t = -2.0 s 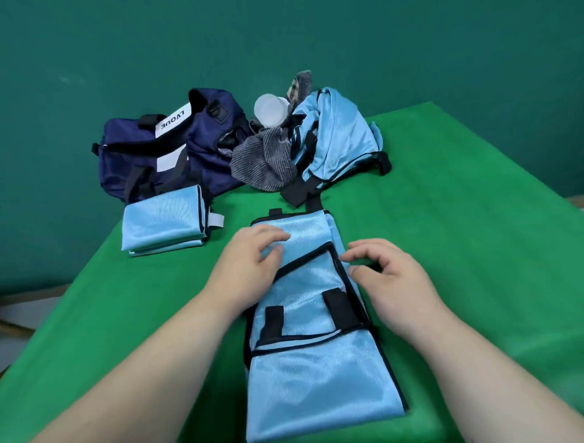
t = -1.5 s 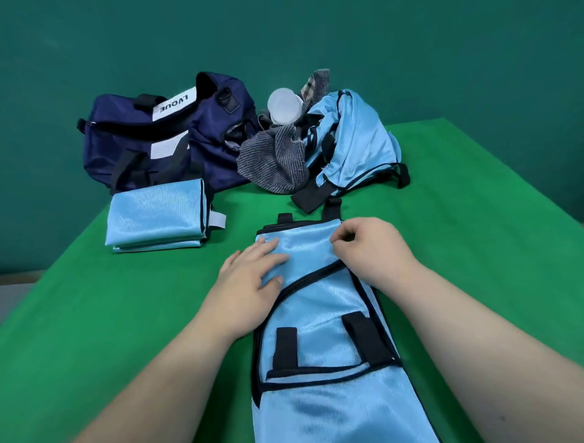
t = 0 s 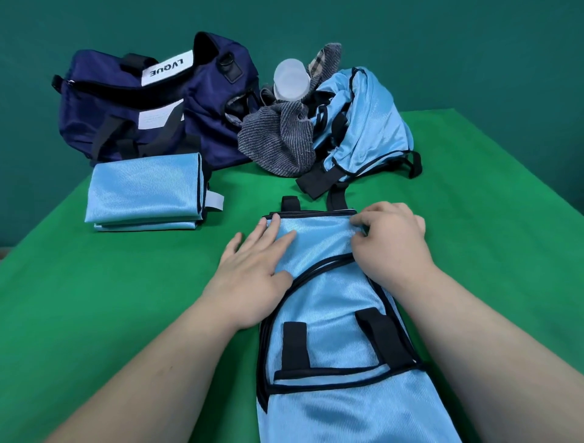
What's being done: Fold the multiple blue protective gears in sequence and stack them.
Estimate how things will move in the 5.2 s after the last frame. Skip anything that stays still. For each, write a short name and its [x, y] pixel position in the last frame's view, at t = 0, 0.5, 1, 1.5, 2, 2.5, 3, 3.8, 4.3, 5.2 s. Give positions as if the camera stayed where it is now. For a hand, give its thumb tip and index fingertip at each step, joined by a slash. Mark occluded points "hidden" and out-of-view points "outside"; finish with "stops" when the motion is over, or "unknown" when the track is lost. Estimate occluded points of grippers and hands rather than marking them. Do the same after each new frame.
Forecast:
light blue vest with black trim: [330, 336] [338, 345] [338, 345] [337, 349] [333, 349] [333, 351] [334, 351] [338, 362] [343, 352] [316, 283]
left hand: [285, 266]/[295, 222] [278, 273]/[284, 241] [259, 430]/[271, 367] [273, 429]/[283, 415] outside/[297, 393] outside/[303, 387] outside/[298, 389] outside/[307, 407] [285, 374]/[282, 342] [272, 247]/[275, 214]
right hand: [359, 230]/[346, 219] [391, 266]/[381, 255] [422, 379]/[409, 365] [427, 386]/[429, 397] [402, 389]/[393, 375] [411, 391]/[392, 381] [413, 392]/[397, 377] [421, 385]/[409, 379] [412, 340]/[415, 331] [348, 236]/[339, 212]

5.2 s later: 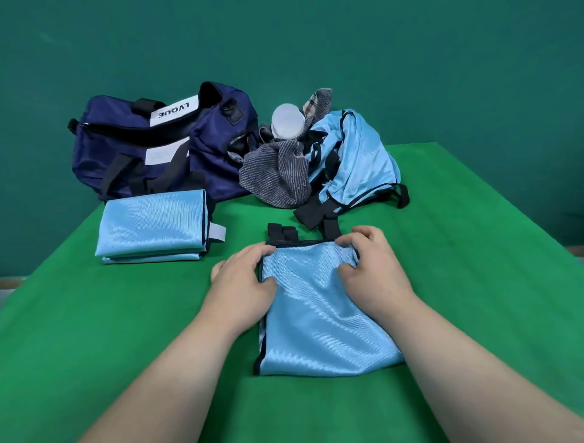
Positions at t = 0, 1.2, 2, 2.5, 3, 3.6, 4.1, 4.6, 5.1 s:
light blue vest with black trim: [315, 311] [361, 417] [375, 410] [360, 421] [361, 413] outside [377, 442] [374, 440] outside
left hand: [272, 277]/[275, 245] [338, 425]/[336, 337] [313, 388]/[327, 336] [317, 397]/[327, 335] outside/[326, 333] outside outside outside outside
right hand: [344, 266]/[334, 243] [362, 385]/[358, 319] outside/[338, 347] outside/[334, 346] [359, 385]/[366, 309] outside/[439, 436] outside outside outside

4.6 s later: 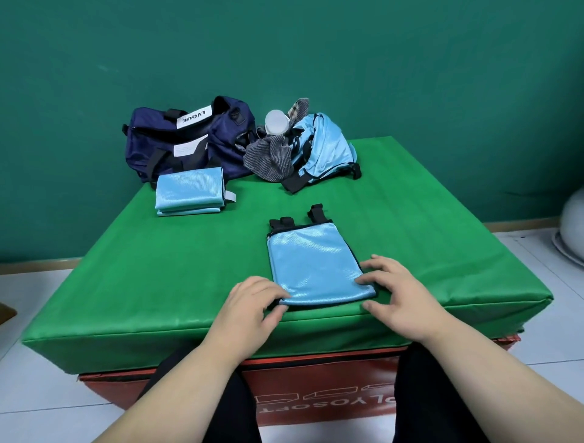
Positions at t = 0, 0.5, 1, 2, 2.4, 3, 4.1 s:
light blue vest with black trim: [315, 264] [304, 260] [308, 260] [299, 255] [302, 258] [306, 262] [194, 206]
left hand: [287, 305]/[289, 297] [266, 281]/[274, 275] [285, 278]/[273, 258] [308, 269]/[302, 247] [286, 267]/[281, 242] [280, 265]/[275, 245] [164, 218]/[159, 192]
right hand: [362, 305]/[354, 283] [344, 284]/[345, 284] [341, 238]/[350, 242] [308, 255]/[304, 251] [321, 250]/[320, 236] [332, 252]/[328, 237] [223, 210]/[216, 183]

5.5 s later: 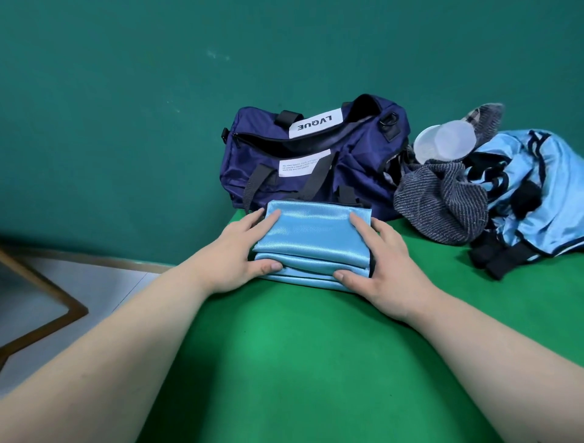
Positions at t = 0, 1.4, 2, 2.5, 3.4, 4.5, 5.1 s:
light blue vest with black trim: [557, 196] [557, 196] [559, 198] [578, 210] outside outside outside
left hand: [280, 266]/[278, 209] [581, 316]/[546, 260] [567, 309]/[536, 256] [567, 317]/[549, 269] outside unknown
right hand: [335, 276]/[349, 213] [583, 263]/[578, 228] [563, 245]/[568, 251] outside outside unknown

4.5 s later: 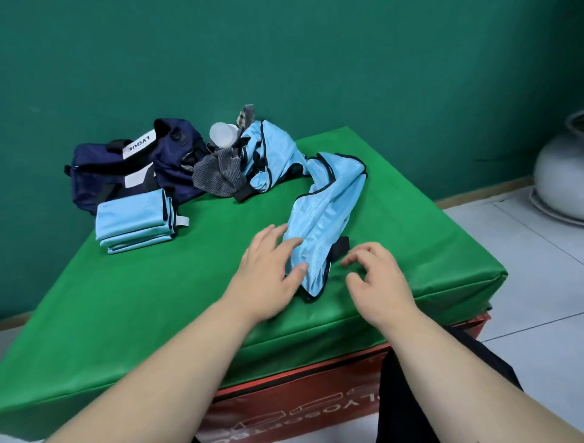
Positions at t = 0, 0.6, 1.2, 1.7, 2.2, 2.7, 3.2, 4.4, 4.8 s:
light blue vest with black trim: [323, 219] [331, 213] [358, 214] [376, 218] [370, 218] stops
left hand: [305, 263]/[299, 239] [314, 206]/[319, 193] [328, 240]/[330, 221] [339, 245]/[335, 231] [330, 268]/[330, 253] [317, 285]/[319, 254] [330, 294]/[336, 259] [323, 254]/[329, 241] [327, 269]/[331, 243]
right hand: [354, 275]/[341, 266] [370, 250]/[360, 242] [362, 260]/[358, 229] [408, 250]/[401, 233] [344, 277]/[351, 246] [339, 298]/[331, 268] [359, 263]/[362, 267] [345, 268]/[341, 246] [392, 250]/[382, 238]

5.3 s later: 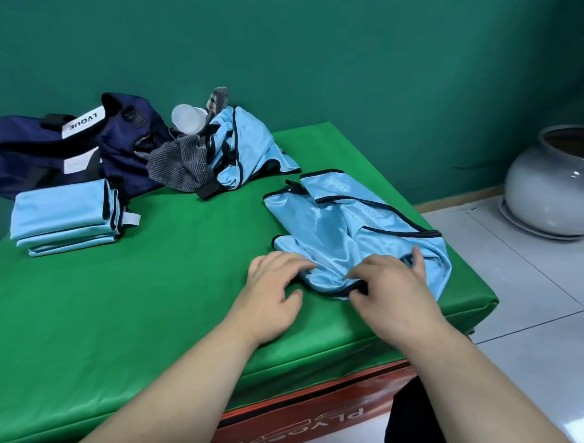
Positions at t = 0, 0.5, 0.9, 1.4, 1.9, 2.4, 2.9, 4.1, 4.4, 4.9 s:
light blue vest with black trim: [358, 233] [373, 237] [381, 239] [383, 237] [381, 239] [375, 243] [369, 268] [342, 262] [356, 272] [329, 318]
left hand: [298, 291]/[313, 263] [307, 286]/[311, 268] [296, 293]/[312, 261] [309, 298]/[316, 250] [325, 287]/[327, 245] [308, 289]/[317, 263] [297, 347]/[310, 308] [301, 328]/[308, 297] [312, 332]/[316, 330] [247, 277]/[266, 253]
right hand: [351, 286]/[344, 276] [350, 305]/[331, 283] [350, 283]/[340, 269] [382, 276]/[374, 267] [377, 278]/[361, 266] [334, 307]/[329, 290] [337, 367]/[318, 345] [311, 332]/[311, 326] [344, 343]/[339, 337] [363, 244]/[332, 236]

